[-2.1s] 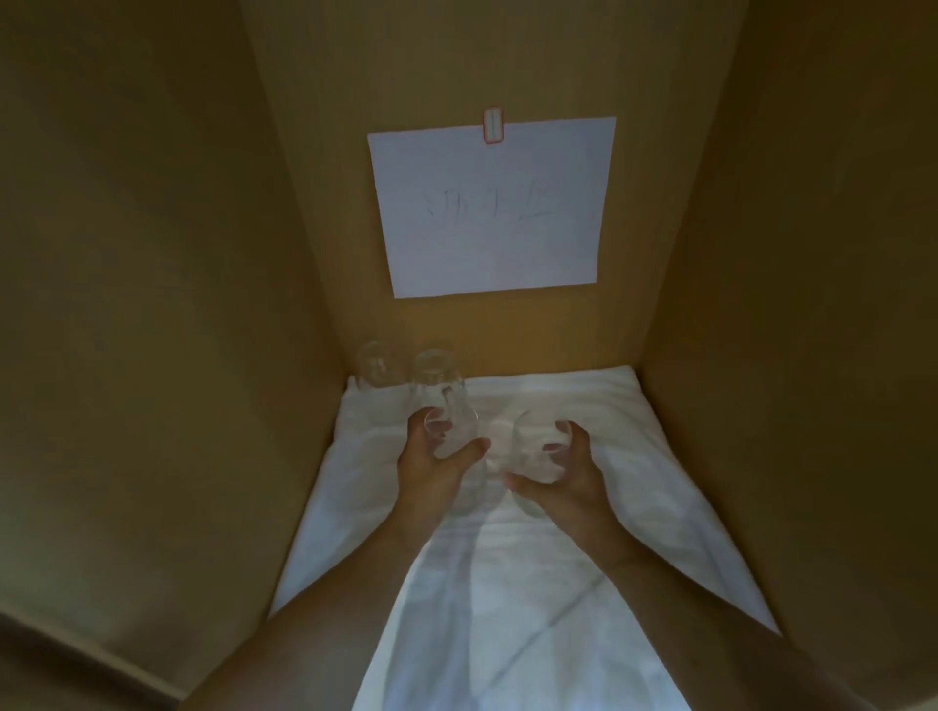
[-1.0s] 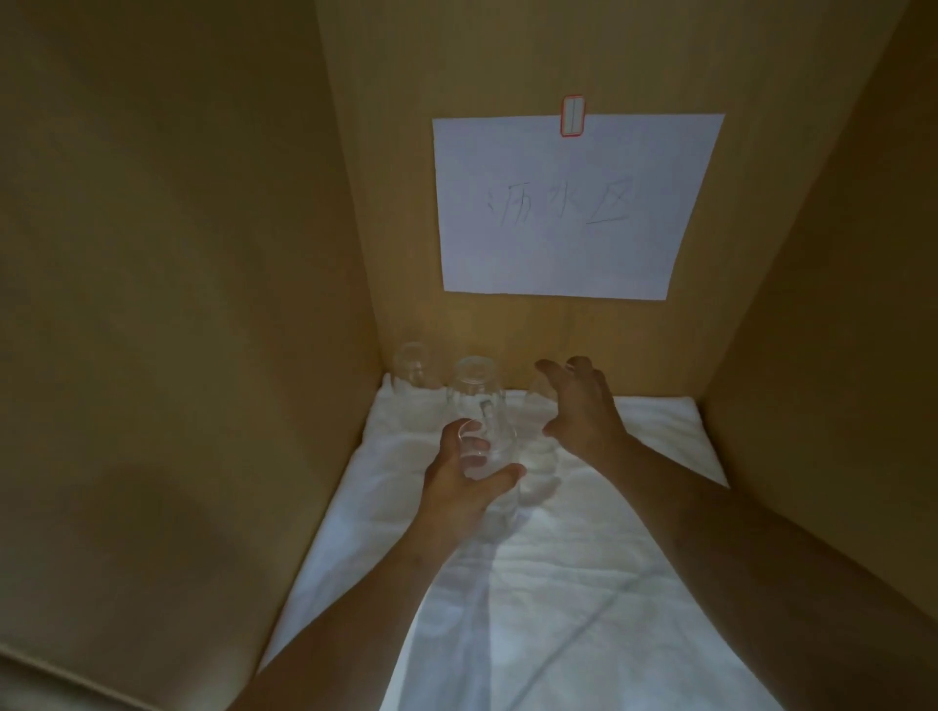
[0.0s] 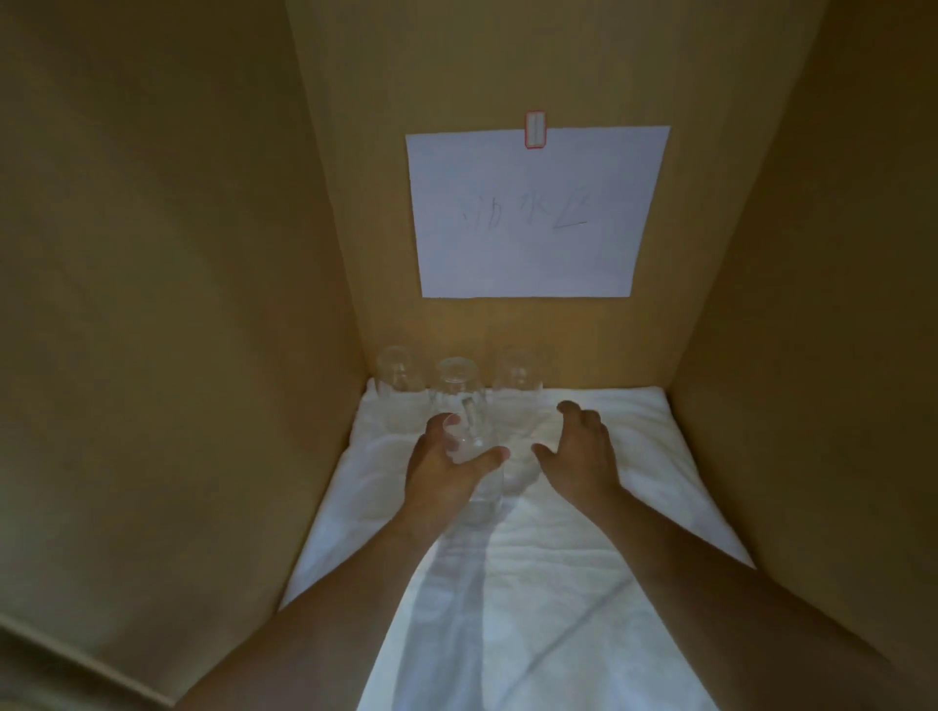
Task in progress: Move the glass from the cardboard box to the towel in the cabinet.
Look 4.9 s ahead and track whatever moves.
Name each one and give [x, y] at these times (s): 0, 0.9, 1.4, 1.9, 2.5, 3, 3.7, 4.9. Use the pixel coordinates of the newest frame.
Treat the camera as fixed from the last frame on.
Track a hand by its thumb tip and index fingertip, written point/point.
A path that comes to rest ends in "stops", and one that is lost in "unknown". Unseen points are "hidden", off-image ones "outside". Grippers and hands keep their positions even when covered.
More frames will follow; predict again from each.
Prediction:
tall clear glass: [475, 469] [573, 437] [596, 420] [585, 405] [571, 395] stops
left hand: [508, 446]/[461, 418] [561, 447]/[511, 393] [519, 463]/[494, 417] [508, 461]/[487, 422] [500, 456]/[481, 417] [498, 455]/[477, 410] [494, 502]/[477, 436] outside
right hand: [533, 445]/[560, 409] [602, 411]/[599, 425] [565, 444]/[603, 384] [561, 426]/[578, 364] [551, 410]/[563, 349] [553, 417]/[585, 345] [527, 511]/[569, 418] outside

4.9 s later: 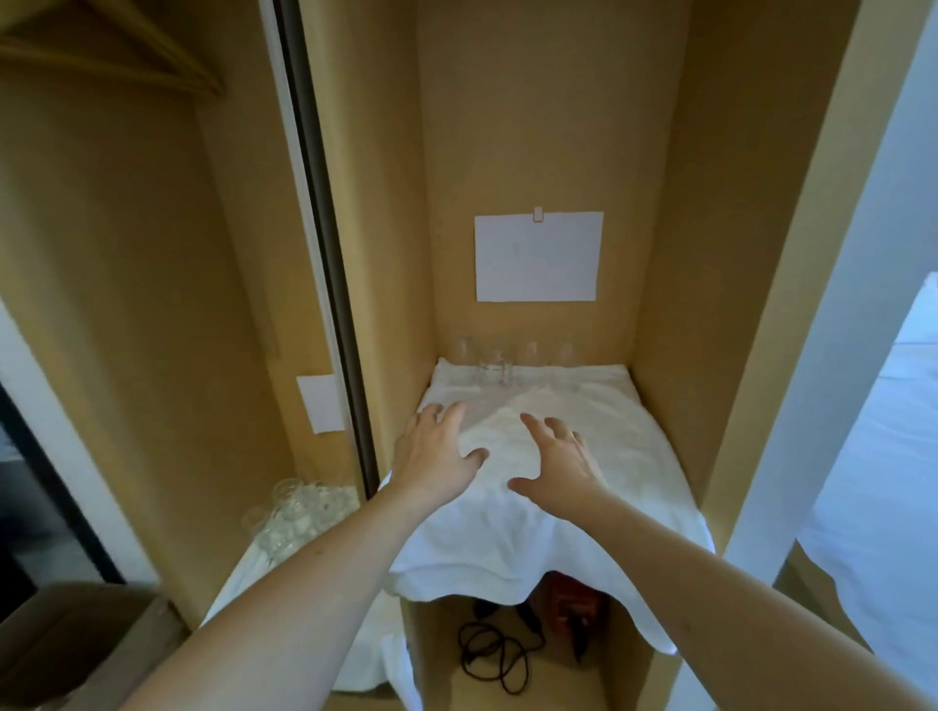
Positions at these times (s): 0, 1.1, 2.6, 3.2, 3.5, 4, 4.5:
left hand: [487, 444]/[463, 403] [197, 470]/[192, 423] [261, 532]/[248, 526] [300, 555]/[292, 549] [324, 545]/[320, 526] [339, 550]/[341, 527] [331, 549]/[330, 530]
right hand: [508, 480]/[527, 409] [227, 500]/[263, 434] [282, 554]/[315, 536] [306, 580]/[337, 580] [312, 578]/[336, 580] [331, 565]/[332, 565] [326, 574]/[325, 578]

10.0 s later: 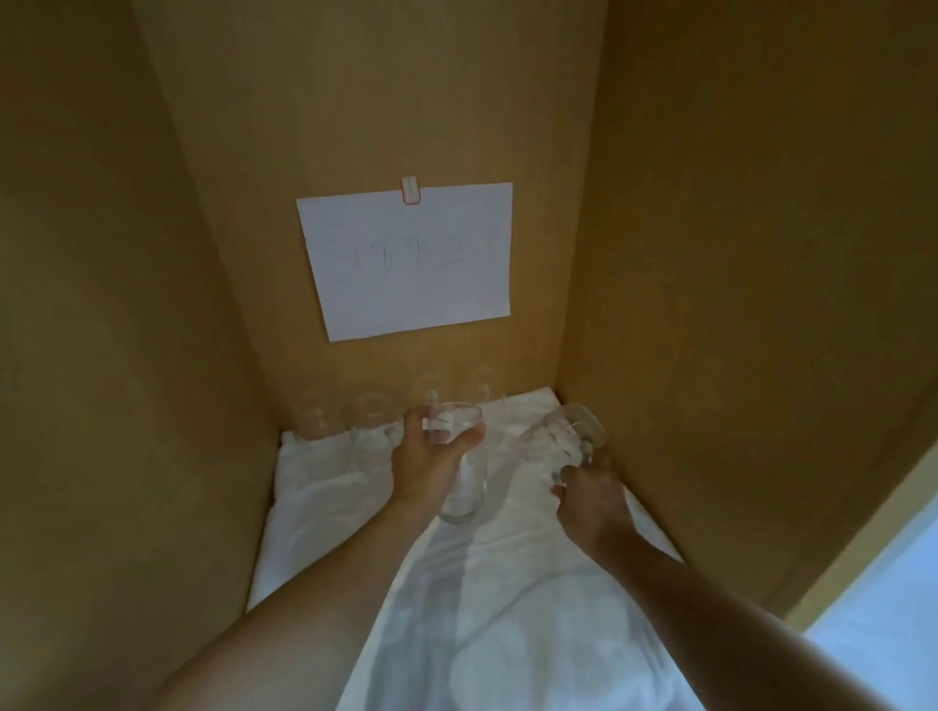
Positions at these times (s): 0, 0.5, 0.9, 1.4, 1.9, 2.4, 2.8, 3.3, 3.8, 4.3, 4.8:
tall clear tumbler: [459, 463] [471, 455] [472, 451] [465, 459] [458, 462] [444, 456] [437, 460] [419, 459] [372, 441] [320, 464] [309, 467]
dimpled glass mug with handle: [564, 443] [535, 448] [529, 429] [518, 415] stops
left hand: [483, 427]/[443, 414] [502, 424]/[462, 410] [504, 420]/[462, 406] [494, 426]/[454, 414] [485, 430]/[447, 417] [468, 425]/[424, 414] [453, 424]/[405, 410] [383, 468]/[329, 448] [349, 552]/[319, 518] [341, 556]/[311, 528] [339, 547]/[308, 516]
right hand: [564, 487]/[558, 484] [569, 478]/[560, 481] [559, 454]/[551, 458] [541, 437]/[539, 433] [566, 451]/[558, 451] [478, 445]/[475, 472] [464, 445]/[431, 479] [436, 442]/[441, 452] [348, 470]/[358, 412] [308, 492]/[297, 436] [292, 489]/[278, 434]

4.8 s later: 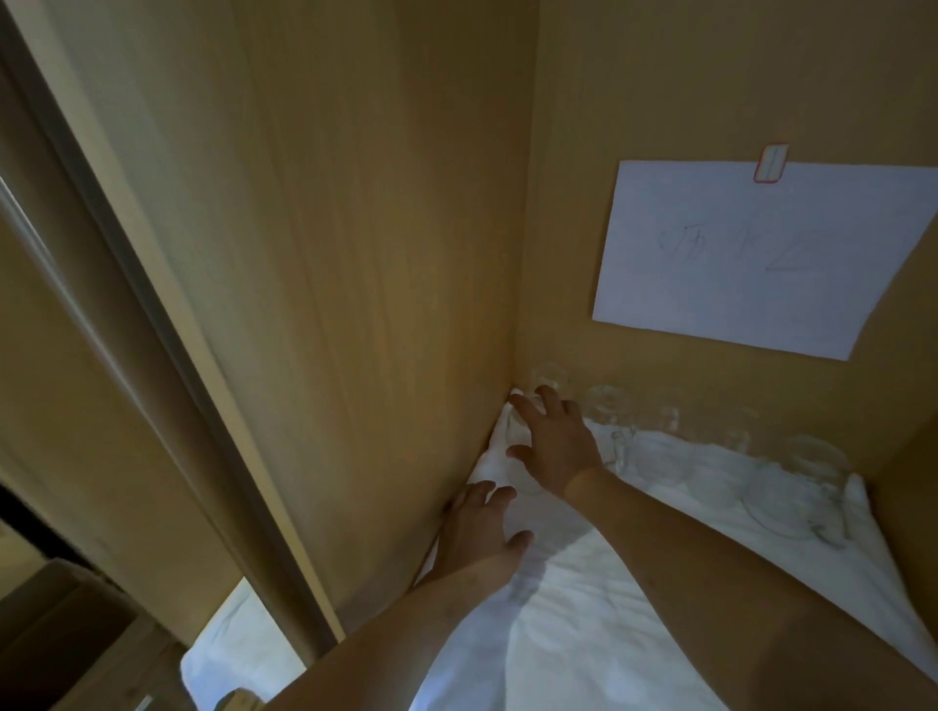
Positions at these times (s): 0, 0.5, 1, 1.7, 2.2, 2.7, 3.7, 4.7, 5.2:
left hand: [531, 523]/[512, 477] [553, 509]/[530, 464] [596, 544]/[575, 486] outside/[656, 632] outside outside outside [144, 589]/[144, 559] [200, 598]/[201, 572]
right hand: [508, 447]/[514, 391] [543, 456]/[570, 397] [617, 556]/[658, 495] outside outside outside outside [181, 627]/[232, 594] [228, 628]/[268, 607]

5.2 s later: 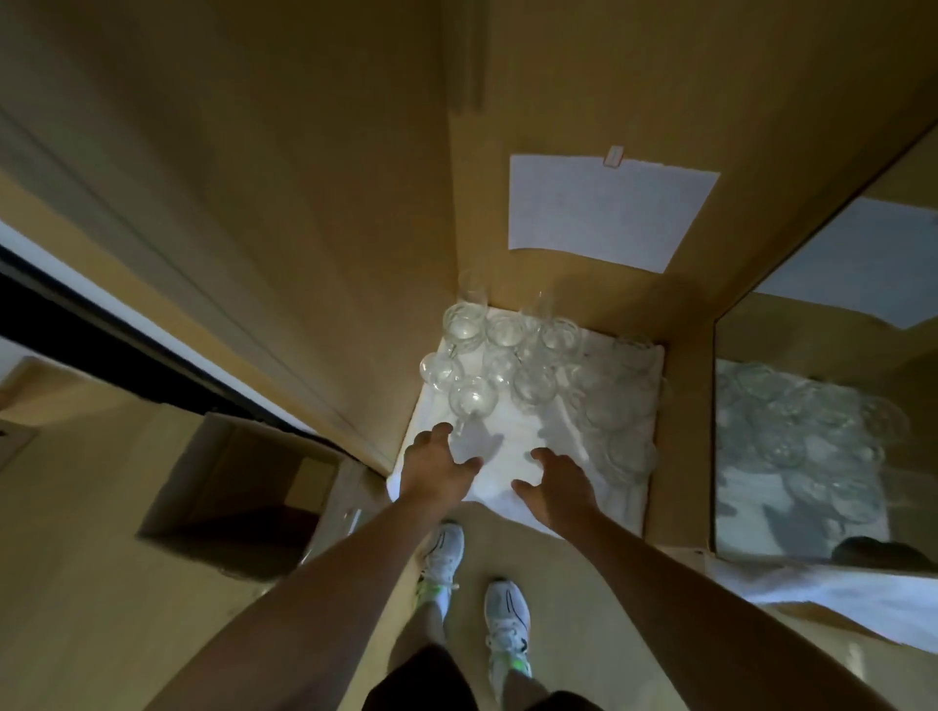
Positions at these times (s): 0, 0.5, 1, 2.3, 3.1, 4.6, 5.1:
dimpled glass mug with handle: [472, 397] [472, 397] [472, 397] [470, 411] [478, 248] hidden hidden
dimpled glass mug with handle: [533, 384] [533, 384] [533, 384] [546, 413] [603, 279] hidden hidden
left hand: [480, 457]/[449, 427] [474, 431]/[449, 412] [468, 423]/[445, 412] [497, 426]/[453, 400] [529, 282]/[453, 237] unknown
right hand: [513, 479]/[532, 451] [510, 452]/[535, 439] [513, 417]/[544, 411] [516, 420]/[562, 403] [552, 306]/[618, 266] unknown

